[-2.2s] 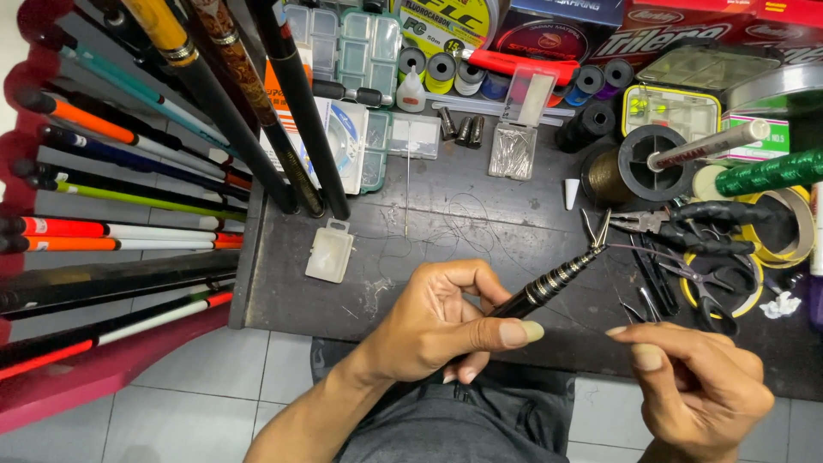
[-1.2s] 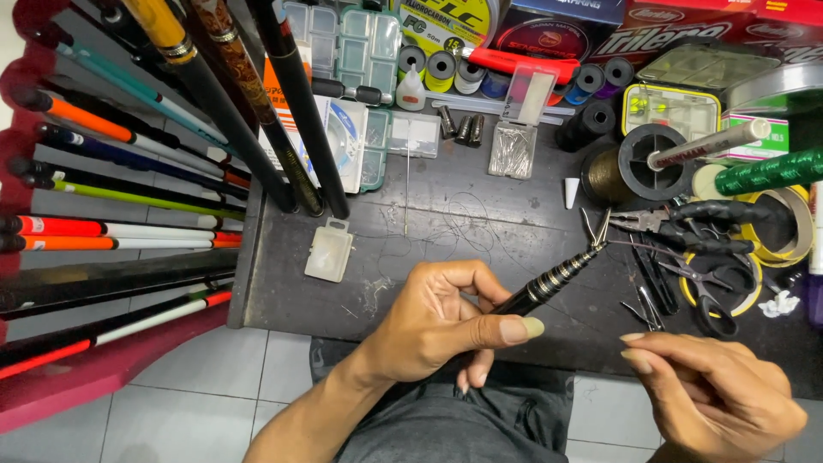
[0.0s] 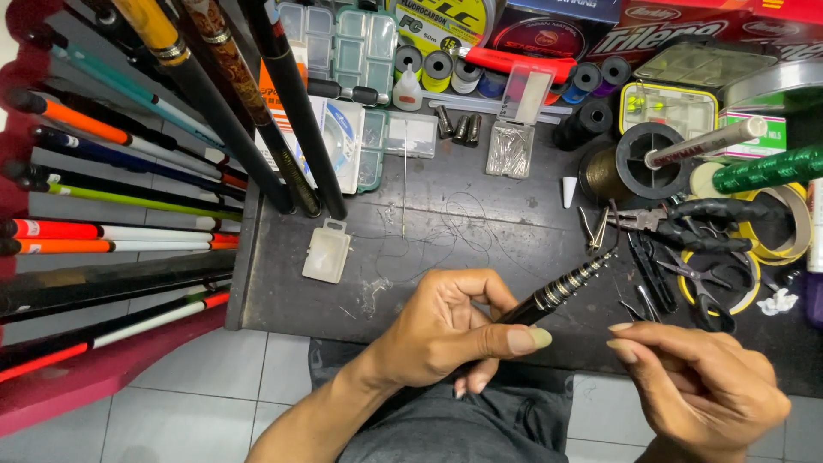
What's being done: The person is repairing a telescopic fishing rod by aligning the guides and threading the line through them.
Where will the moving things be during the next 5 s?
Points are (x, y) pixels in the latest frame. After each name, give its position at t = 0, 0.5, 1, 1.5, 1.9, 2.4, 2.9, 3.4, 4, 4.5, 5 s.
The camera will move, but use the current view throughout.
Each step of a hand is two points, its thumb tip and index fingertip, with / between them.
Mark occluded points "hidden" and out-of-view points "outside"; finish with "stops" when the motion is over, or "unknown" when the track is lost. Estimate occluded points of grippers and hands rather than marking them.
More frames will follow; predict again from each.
black telescopic fishing rod: (536, 305) (541, 305) (541, 309) (534, 300) (540, 302) (537, 300) (542, 302) (542, 305) (546, 304) (549, 300) (556, 309)
left hand: (532, 340)/(513, 335) (529, 324)/(540, 344) (540, 348)/(520, 332) (533, 329)/(508, 326) (532, 329)/(522, 338) (525, 338)/(534, 329) (530, 327)/(529, 338) (540, 352)/(518, 323) (537, 334)/(517, 332) (536, 319)/(544, 339) (538, 335)/(557, 334)
right hand: (618, 327)/(631, 325) (610, 327)/(622, 323) (606, 325)/(617, 321) (614, 329)/(622, 324) (611, 327)/(624, 321) (617, 327)/(626, 326) (613, 327)/(623, 322) (608, 326)/(620, 324) (609, 328)/(620, 325) (607, 330)/(620, 323) (601, 328)/(614, 320)

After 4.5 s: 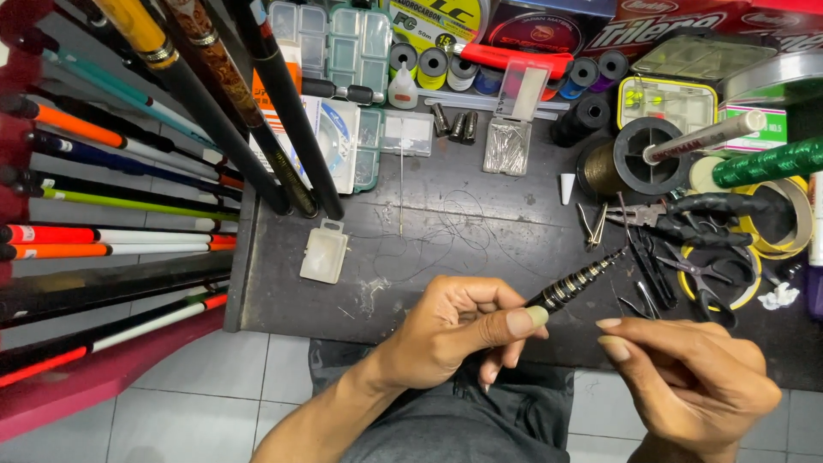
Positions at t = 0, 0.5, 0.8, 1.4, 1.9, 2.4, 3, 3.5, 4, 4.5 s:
black telescopic fishing rod: (547, 300) (554, 308) (551, 308) (553, 304) (552, 304) (553, 303) (522, 289) (482, 291) stops
thin dark thread: (585, 315) (583, 318) (583, 315) (586, 310) (587, 309) (588, 309) (559, 307) (527, 279) (518, 303) (513, 318)
left hand: (533, 319)/(541, 338) (535, 335)/(555, 334) (549, 346)/(536, 326) (552, 332)/(539, 289) (550, 328)/(545, 289) (551, 327)/(553, 291) (518, 312)/(518, 283) (480, 314)/(476, 287) stops
right hand: (606, 329)/(619, 321) (599, 327)/(613, 319) (600, 322)/(611, 317) (603, 319)/(614, 314) (605, 320)/(616, 313) (604, 320)/(615, 312) (584, 335)/(584, 309) (578, 344)/(547, 272) (541, 321)/(531, 303) (544, 331)/(526, 329)

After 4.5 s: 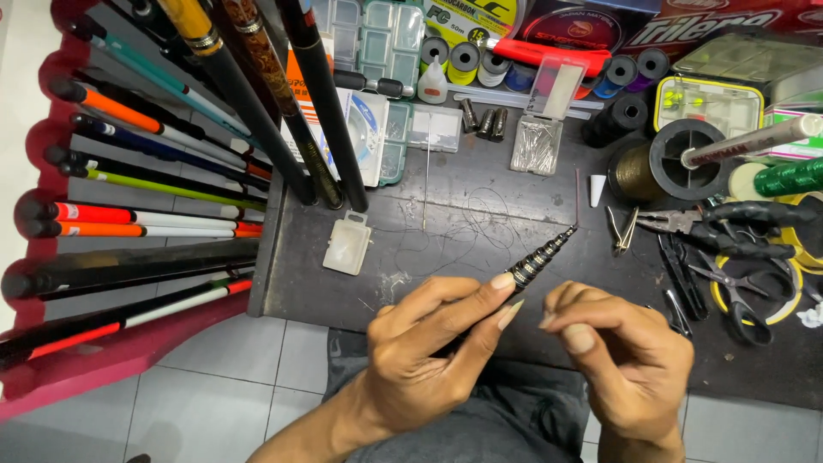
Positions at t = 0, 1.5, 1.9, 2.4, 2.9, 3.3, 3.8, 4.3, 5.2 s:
black telescopic fishing rod: (509, 283) (420, 288) (404, 304) (407, 361) (454, 353) (488, 337) (506, 328) (516, 329) (513, 311)
thin dark thread: (538, 316) (547, 265) (550, 246) (482, 333) (484, 356) (536, 354) (580, 344) (593, 337) (593, 323)
left hand: (507, 309)/(502, 280) (430, 309)/(410, 284) (418, 325)/(392, 303) (417, 379)/(397, 366) (457, 372)/(449, 360) (489, 356)/(484, 341) (505, 355)/(497, 330) (515, 362)/(506, 328) (512, 350)/(482, 276)
right hand: (570, 332)/(551, 328) (628, 255)/(610, 264) (606, 229)/(605, 237) (565, 395)/(533, 269) (502, 397)/(488, 366) (573, 375)/(555, 367) (616, 351)/(611, 362) (635, 342)/(625, 343) (636, 328)/(628, 330)

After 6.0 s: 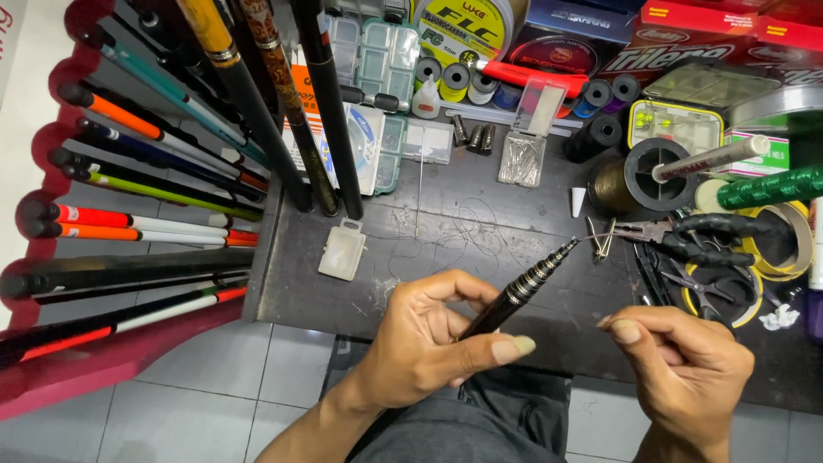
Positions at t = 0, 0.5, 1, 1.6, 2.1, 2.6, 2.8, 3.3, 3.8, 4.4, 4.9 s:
black telescopic fishing rod: (509, 298) (520, 300) (520, 299) (531, 306) (542, 301) (531, 293) (477, 283) (440, 267) (509, 309) (595, 381) (572, 355)
thin dark thread: (579, 316) (578, 315) (577, 314) (578, 316) (581, 313) (562, 307) (531, 284) (463, 295) (621, 292) (520, 259) (552, 247)
left hand: (511, 339)/(506, 320) (508, 317)/(521, 336) (525, 339)/(501, 328) (540, 350)/(535, 316) (541, 325)/(535, 286) (524, 316)/(529, 286) (477, 308)/(473, 278) (440, 296)/(433, 263) (497, 336)/(507, 305) (565, 411)/(593, 380) (549, 394)/(567, 356)
right hand: (620, 318)/(612, 321) (616, 317)/(608, 321) (615, 315)/(609, 321) (610, 317)/(603, 322) (611, 314)/(603, 319) (591, 313)/(581, 317) (603, 316)/(576, 259) (504, 349)/(463, 301) (685, 291)/(666, 287) (511, 227)/(510, 241) (567, 222)/(557, 232)

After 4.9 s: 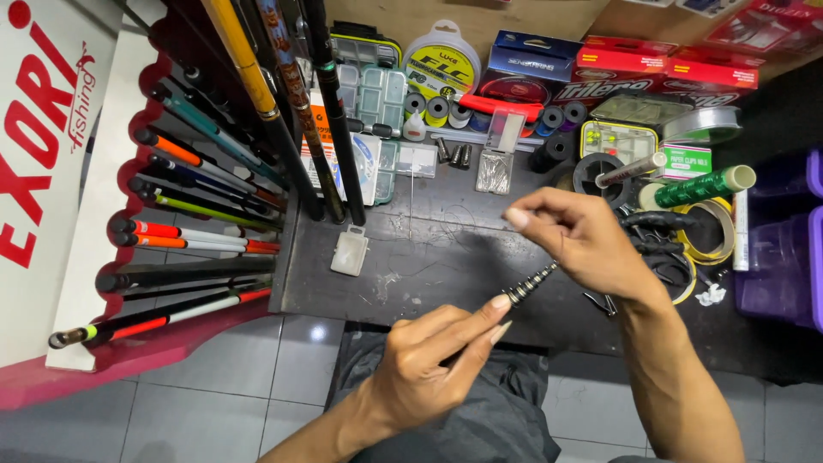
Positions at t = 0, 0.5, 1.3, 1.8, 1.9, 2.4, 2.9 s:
black telescopic fishing rod: (507, 301) (457, 271) (452, 259) (447, 252) (445, 251) (451, 257) (455, 254)
thin dark thread: (507, 238) (620, 291) hidden hidden hidden hidden hidden
left hand: (495, 328)/(501, 299) (458, 297)/(452, 264) (452, 284)/(446, 254) (444, 276)/(440, 249) (442, 276)/(439, 248) (443, 285)/(443, 256) (454, 279)/(450, 251)
right hand: (515, 219)/(511, 227) (714, 309)/(693, 301) (648, 260)/(668, 231) (436, 319)/(436, 309) (429, 313)/(440, 318) (420, 334)/(439, 338) (532, 279)/(622, 251)

